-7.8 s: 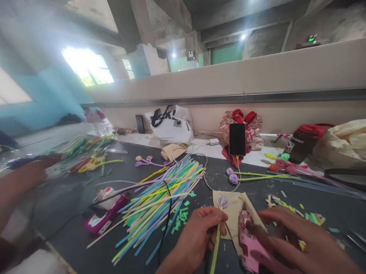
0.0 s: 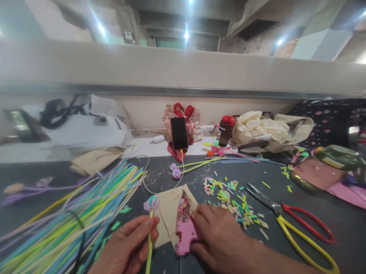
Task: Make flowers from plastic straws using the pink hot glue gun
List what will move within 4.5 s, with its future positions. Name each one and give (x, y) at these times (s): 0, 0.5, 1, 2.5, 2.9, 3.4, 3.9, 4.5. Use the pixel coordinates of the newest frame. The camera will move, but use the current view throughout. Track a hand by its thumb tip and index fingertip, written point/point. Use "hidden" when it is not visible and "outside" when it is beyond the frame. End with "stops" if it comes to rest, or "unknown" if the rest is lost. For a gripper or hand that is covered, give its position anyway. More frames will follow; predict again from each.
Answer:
purple straw flower with yellow-green stem: hidden hidden (166, 224) (159, 223) stops
pink hot glue gun: (186, 230) (190, 239) stops
right hand: (196, 244)/(195, 228) (251, 196)/(251, 205) (240, 193)/(238, 199) (172, 229)/(169, 233) (170, 223)/(171, 235) (164, 229)/(167, 233) (169, 228)/(173, 235) (177, 217)/(176, 220)

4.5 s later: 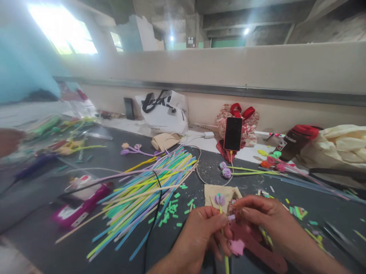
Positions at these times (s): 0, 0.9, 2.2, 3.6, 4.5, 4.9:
purple straw flower with yellow-green stem: (221, 210) (236, 231) (236, 238) (238, 238) (233, 228) (233, 226)
small purple straw piece: (232, 218) (246, 222) hidden hidden hidden (242, 215)
left hand: (230, 216)/(230, 234) (235, 237)/(234, 254) (236, 246)/(234, 261) (244, 243)/(243, 257) (231, 233)/(233, 249) (229, 234)/(231, 249)
right hand: (237, 213)/(233, 215) (249, 216)/(250, 225) (243, 229)/(249, 238) (244, 231)/(245, 243) (240, 227)/(236, 228) (247, 215)/(252, 224)

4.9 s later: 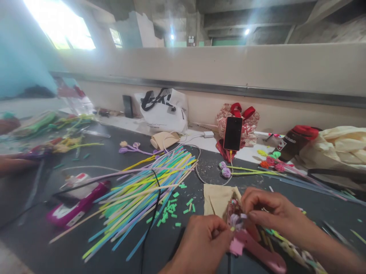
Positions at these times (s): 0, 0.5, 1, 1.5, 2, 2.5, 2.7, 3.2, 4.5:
purple straw flower with yellow-green stem: (233, 227) (235, 234) (233, 237) (234, 238) (234, 235) (235, 230) (234, 231) (234, 231) (236, 234)
left hand: (228, 234)/(231, 249) (229, 241)/(233, 256) (230, 242)/(234, 259) (232, 242)/(234, 261) (230, 239)/(234, 257) (231, 234)/(233, 254) (230, 235)/(232, 252) (229, 237)/(234, 253) (237, 243)/(236, 255)
right hand: (248, 215)/(253, 225) (249, 224)/(249, 233) (241, 229)/(243, 241) (240, 229)/(240, 241) (241, 224)/(241, 236) (248, 213)/(240, 220) (245, 216)/(247, 228) (240, 217)/(245, 229) (245, 226)/(246, 233)

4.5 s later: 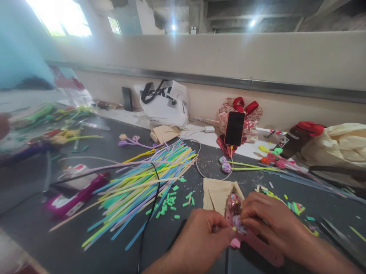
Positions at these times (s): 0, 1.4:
purple straw flower with yellow-green stem: (235, 228) (229, 211)
left hand: (236, 235)/(235, 247) (233, 215)/(229, 228)

